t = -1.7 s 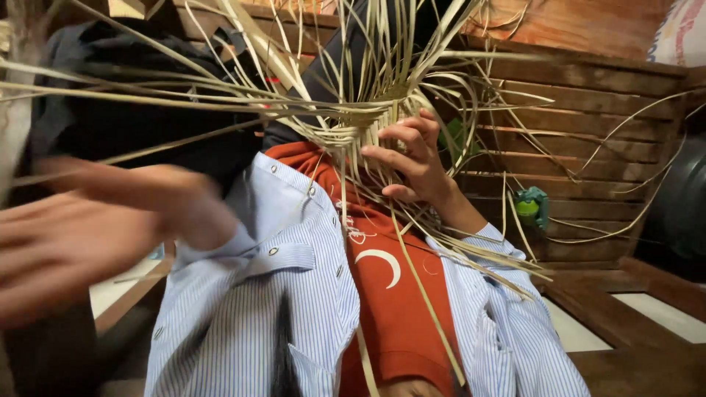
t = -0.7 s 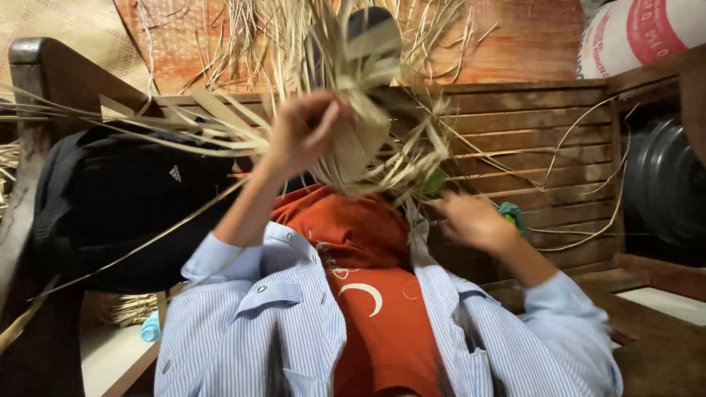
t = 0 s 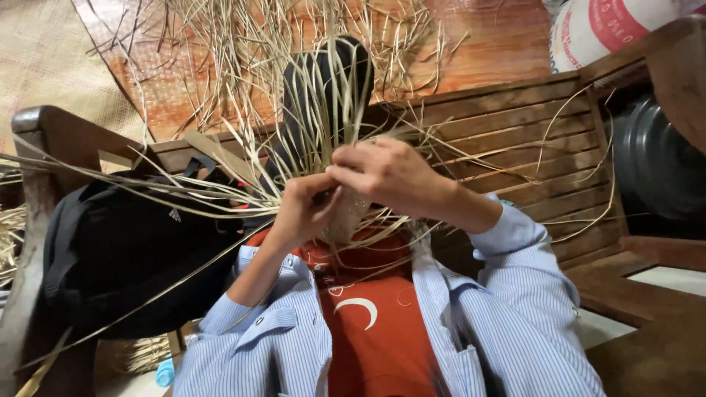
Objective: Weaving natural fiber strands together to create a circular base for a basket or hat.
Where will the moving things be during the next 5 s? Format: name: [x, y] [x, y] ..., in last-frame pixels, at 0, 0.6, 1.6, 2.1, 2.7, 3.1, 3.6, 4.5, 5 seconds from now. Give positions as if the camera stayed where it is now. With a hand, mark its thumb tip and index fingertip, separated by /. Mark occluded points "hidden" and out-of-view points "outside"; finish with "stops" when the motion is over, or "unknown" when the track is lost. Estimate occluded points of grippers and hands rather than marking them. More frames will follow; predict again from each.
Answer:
left hand: [341, 191]/[344, 198] [344, 191]/[346, 202] [327, 180]/[324, 200] [327, 191]/[333, 212] [339, 205]/[340, 199] [344, 200]/[336, 197] [335, 198]/[338, 203] [341, 199]/[340, 200] [342, 205]/[343, 205]
right hand: [340, 172]/[334, 168] [347, 164]/[347, 158] [389, 260]/[382, 279] [346, 201]/[343, 195] [346, 188]/[359, 190] [333, 207]/[333, 199] [336, 192]/[341, 185] [350, 213]/[358, 209] [347, 187]/[351, 191]

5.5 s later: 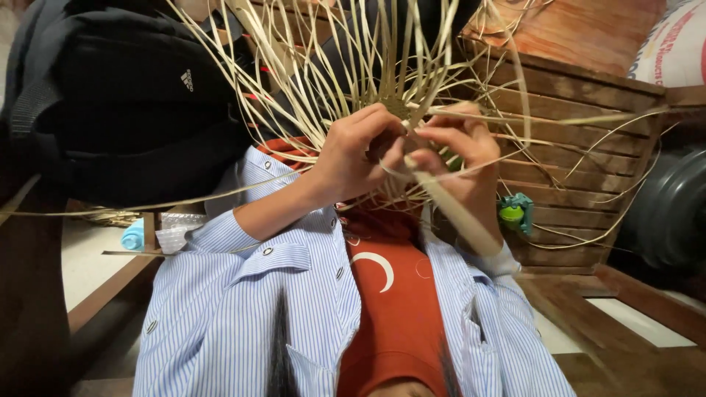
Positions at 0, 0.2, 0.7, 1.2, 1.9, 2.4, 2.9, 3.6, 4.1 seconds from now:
left hand: [402, 136]/[402, 135] [400, 139]/[400, 138] [400, 134]/[403, 135] [399, 136]/[402, 134] [404, 132]/[409, 125] [403, 133]/[406, 126] [400, 152]/[402, 129] [393, 116]/[388, 102] [402, 119]/[387, 101]
right hand: [407, 152]/[413, 133] [406, 153]/[415, 139] [411, 162]/[411, 160] [410, 164]/[420, 165] [413, 126]/[428, 119] [403, 134]/[407, 126] [407, 119]/[409, 111] [413, 147]/[416, 123] [402, 105]/[400, 103]

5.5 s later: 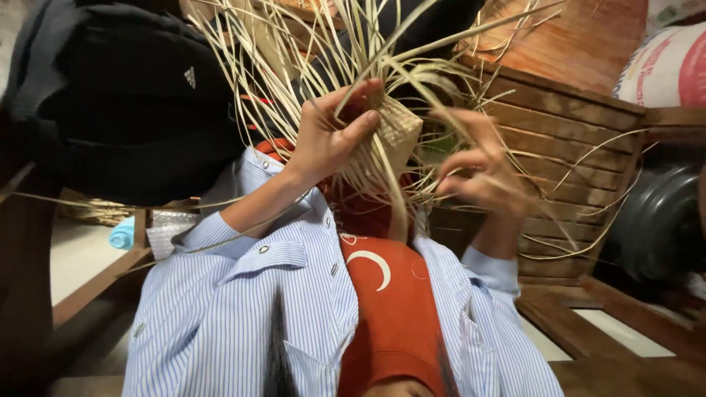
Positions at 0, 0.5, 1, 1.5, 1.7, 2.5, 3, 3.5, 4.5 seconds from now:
partly woven straw basket with long loose strands: [388, 135] [481, 112] [379, 126] [387, 136] [384, 127] [392, 128] stops
left hand: [384, 118]/[384, 87] [535, 53]/outside [379, 100]/[400, 59] [390, 120]/[395, 103] [370, 104]/[370, 103] [399, 122]/[397, 128] [399, 125]/[401, 124] [408, 131]/[402, 128] [398, 123]/[396, 135]
right hand: [439, 188]/[444, 176] [463, 192]/[580, 76] [484, 170]/[499, 153] [418, 138]/[426, 125] [366, 163]/[383, 140] [404, 131]/[411, 117] [413, 126]/[418, 123] [370, 164]/[374, 135] [409, 133]/[408, 123]

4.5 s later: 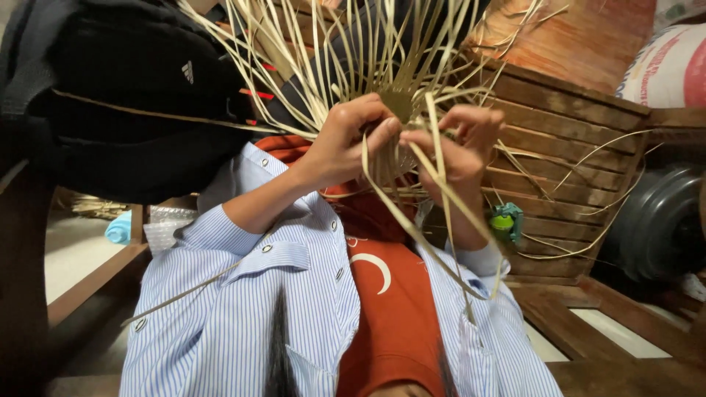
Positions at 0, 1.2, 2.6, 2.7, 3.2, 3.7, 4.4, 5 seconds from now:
left hand: [398, 124]/[395, 136] [402, 147]/[403, 143] [402, 139]/[397, 136] [401, 138]/[396, 140] [404, 133]/[409, 123] [402, 128]/[405, 126] [398, 134]/[389, 103] [411, 135]/[403, 111]
right hand: [408, 134]/[408, 124] [427, 129]/[425, 132] [404, 136]/[411, 134] [404, 134]/[410, 132] [410, 128]/[415, 126] [417, 119]/[412, 118] [402, 142]/[405, 135] [423, 132]/[426, 128]

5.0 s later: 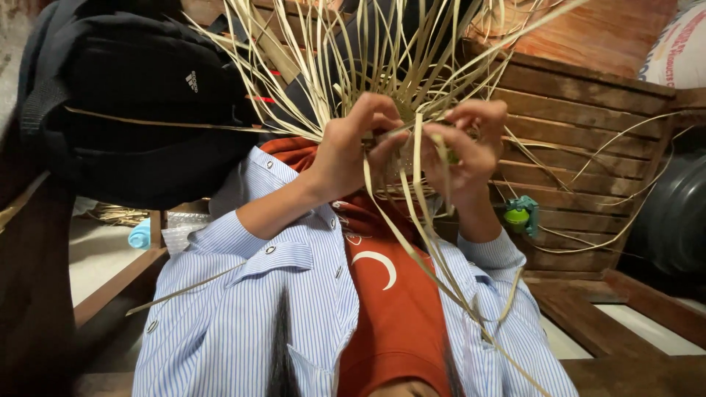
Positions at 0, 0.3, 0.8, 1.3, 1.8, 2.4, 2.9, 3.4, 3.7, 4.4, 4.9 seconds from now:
left hand: [407, 134]/[396, 111] [406, 138]/[390, 114] [401, 128]/[387, 103] [398, 125]/[398, 129] [402, 143]/[405, 117] [390, 134]/[390, 124] [390, 132]/[383, 124] [388, 126]/[376, 132] [390, 124]/[369, 116] [392, 139]/[386, 135] [394, 129]/[397, 115]
right hand: [420, 131]/[423, 126] [408, 122]/[416, 119] [405, 136]/[403, 140] [467, 184]/[454, 158] [411, 133]/[422, 110] [398, 121]/[400, 119] [395, 108]/[402, 107] [391, 136]/[392, 136] [396, 153]/[395, 132] [401, 118]/[404, 110] [398, 144]/[400, 151]

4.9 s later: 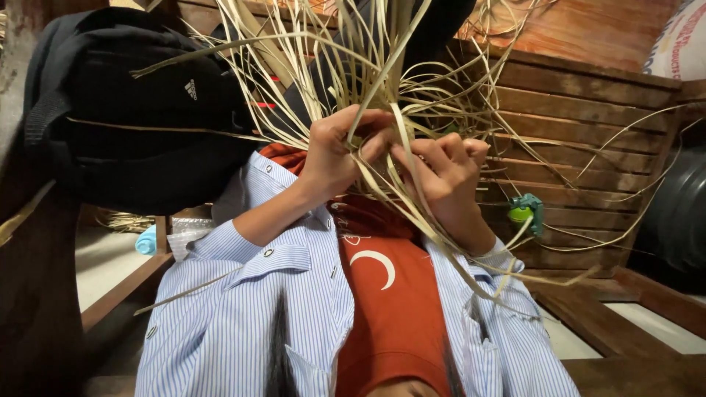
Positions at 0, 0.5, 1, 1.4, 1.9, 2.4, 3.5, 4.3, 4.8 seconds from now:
partly woven straw basket with long loose strands: [386, 141] [389, 140] [386, 139] [388, 140] [389, 142] [388, 143] [379, 141] [416, 120] [398, 119]
left hand: [389, 133]/[391, 119] [396, 135]/[397, 112] [393, 140]/[394, 123] [392, 144]/[390, 131] [389, 127]/[382, 115] [390, 125]/[371, 109] [387, 105]/[389, 70] [409, 121]/[428, 60] [334, 61]/[338, 53]
right hand: [393, 147]/[395, 154] [406, 135]/[414, 123] [380, 146]/[378, 144] [399, 120]/[400, 117] [387, 140]/[389, 143] [398, 146]/[392, 146] [505, 191]/[483, 201] [446, 130]/[453, 118] [391, 123]/[402, 112]

